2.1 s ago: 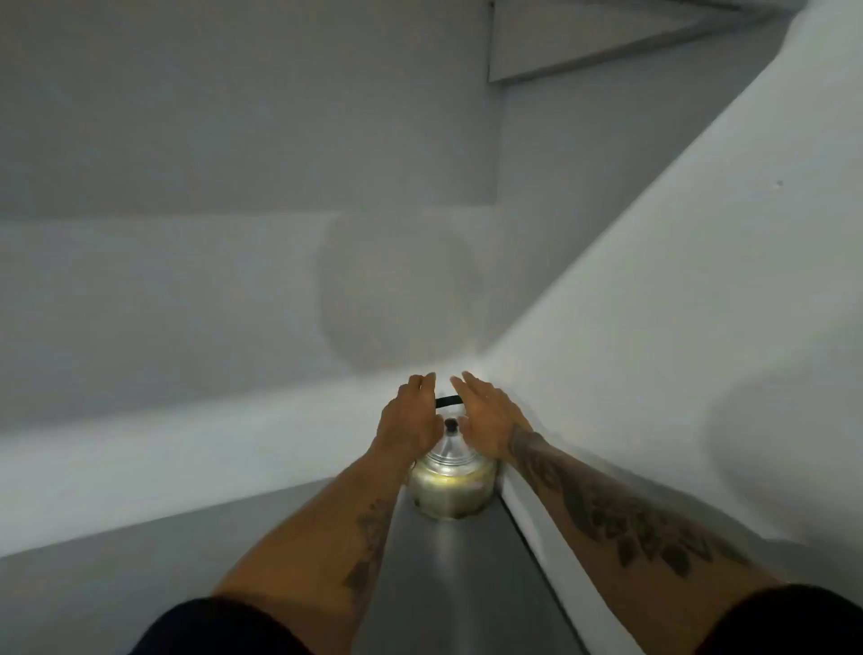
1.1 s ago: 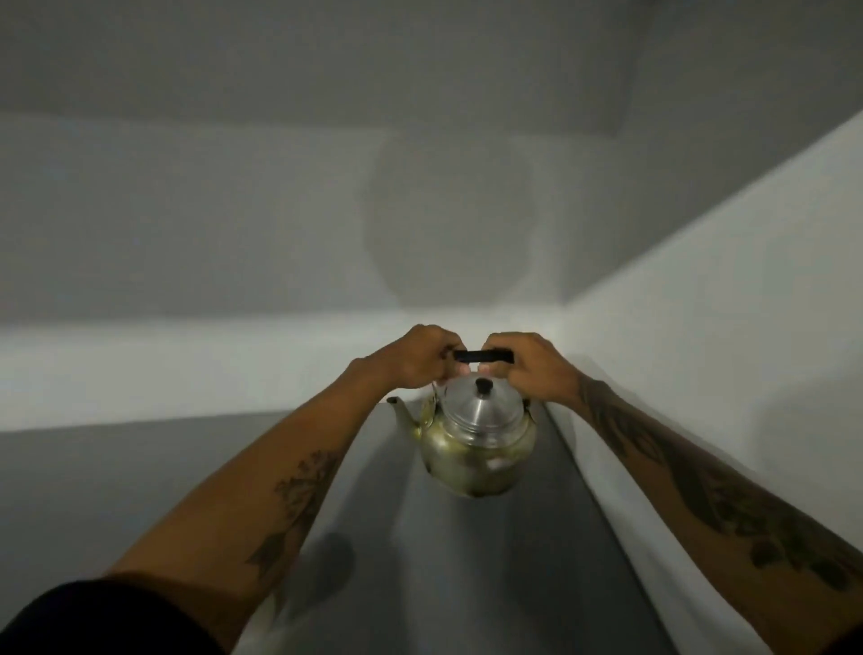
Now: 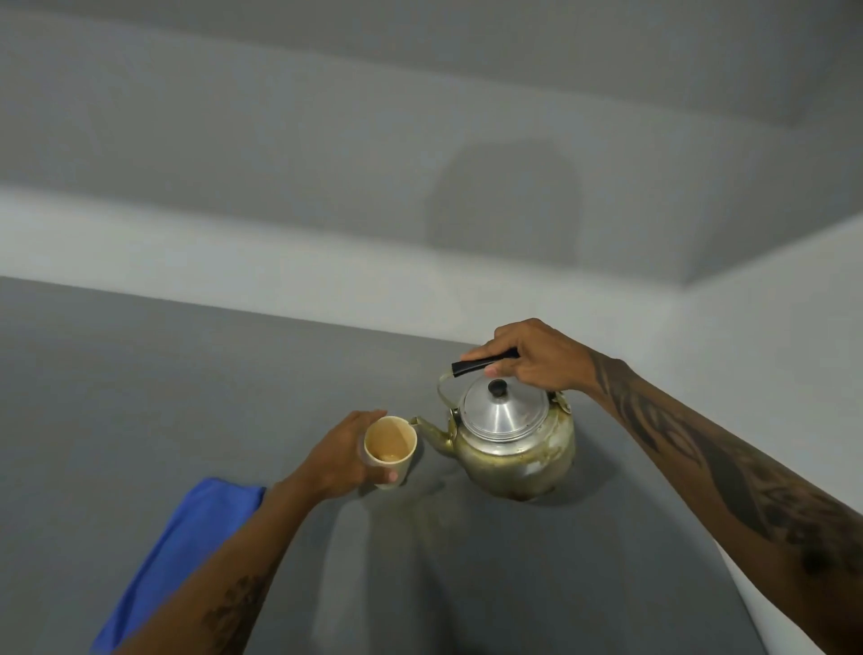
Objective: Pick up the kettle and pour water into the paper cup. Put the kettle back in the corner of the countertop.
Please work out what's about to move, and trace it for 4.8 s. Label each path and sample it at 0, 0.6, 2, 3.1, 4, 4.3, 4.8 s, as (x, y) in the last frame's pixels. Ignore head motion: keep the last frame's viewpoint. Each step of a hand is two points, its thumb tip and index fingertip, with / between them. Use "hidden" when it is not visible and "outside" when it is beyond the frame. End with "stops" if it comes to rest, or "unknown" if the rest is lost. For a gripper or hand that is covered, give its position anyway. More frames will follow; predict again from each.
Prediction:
metal kettle with black handle: (511, 439) (517, 442) (531, 434) (541, 431) (512, 444) (526, 436) (563, 408)
left hand: (404, 479)/(391, 417) (403, 475)/(395, 425) (400, 478)/(397, 427) (399, 479)/(398, 431) (402, 488)/(386, 407) (484, 378)/(482, 318) (574, 329)/(567, 322)
right hand: (485, 367)/(461, 352) (475, 368)/(451, 356) (474, 365)/(449, 357) (477, 359)/(453, 350) (504, 370)/(499, 367) (525, 359)/(525, 356) (589, 329)/(587, 323)

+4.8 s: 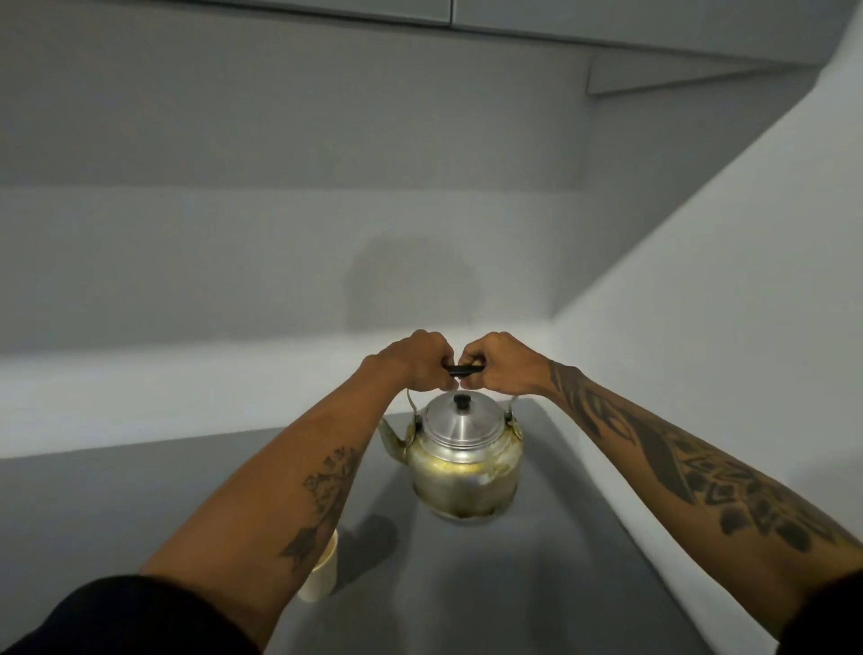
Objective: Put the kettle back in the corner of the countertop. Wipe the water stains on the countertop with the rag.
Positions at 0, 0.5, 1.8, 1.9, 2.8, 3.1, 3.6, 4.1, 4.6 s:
metal kettle with black handle: (464, 459) (521, 442) (516, 421) (516, 420) (518, 413) stops
left hand: (453, 386)/(445, 380) (516, 374)/(509, 372) (519, 363)/(513, 358) (518, 363)/(513, 358) (269, 460)/(243, 412) (139, 636)/(103, 584) outside outside outside
right hand: (464, 383)/(462, 377) (532, 373)/(528, 371) (533, 365)/(526, 360) (533, 365)/(526, 360) (284, 441)/(278, 394) (104, 587)/(105, 529) outside outside (459, 592)/(447, 567)

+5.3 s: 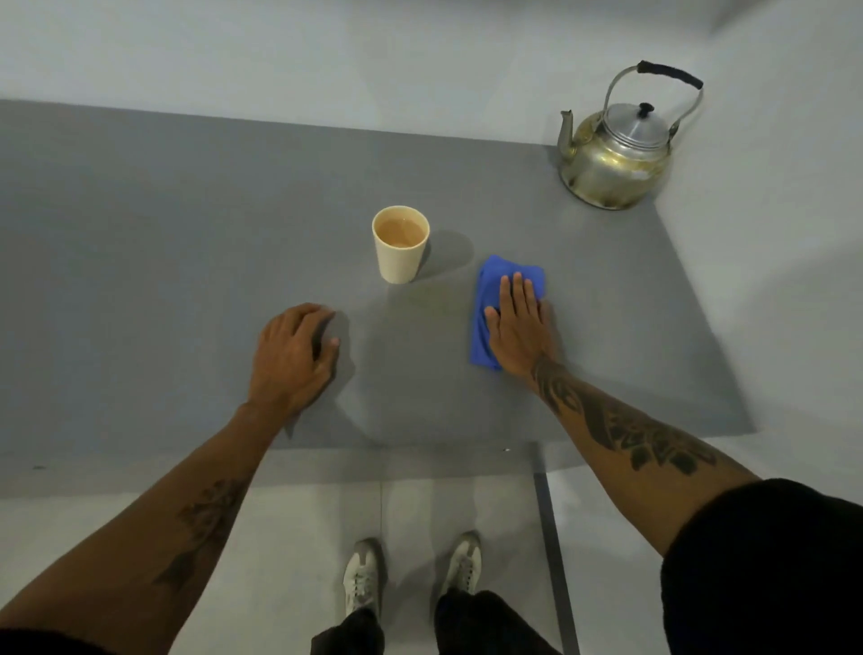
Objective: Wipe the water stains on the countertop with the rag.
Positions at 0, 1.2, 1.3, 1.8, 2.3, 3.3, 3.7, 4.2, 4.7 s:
blue rag: (504, 312) (384, 346) (429, 352) (457, 346) (368, 344) (462, 314) (452, 321) (475, 324) (480, 312)
left hand: (334, 340)/(326, 316) (331, 357)/(311, 317) (331, 358)/(310, 316) (332, 356)/(311, 316) (332, 359)/(311, 317) (334, 357)/(311, 315) (335, 357)/(311, 316) (334, 356)/(311, 315) (426, 345)/(411, 315)
right hand: (491, 310)/(508, 289) (371, 349)/(371, 313) (415, 356)/(421, 320) (438, 349)/(449, 314) (349, 350)/(352, 313) (439, 311)/(456, 280) (428, 320)/(446, 290) (460, 327)/(466, 293) (468, 273)/(479, 248)

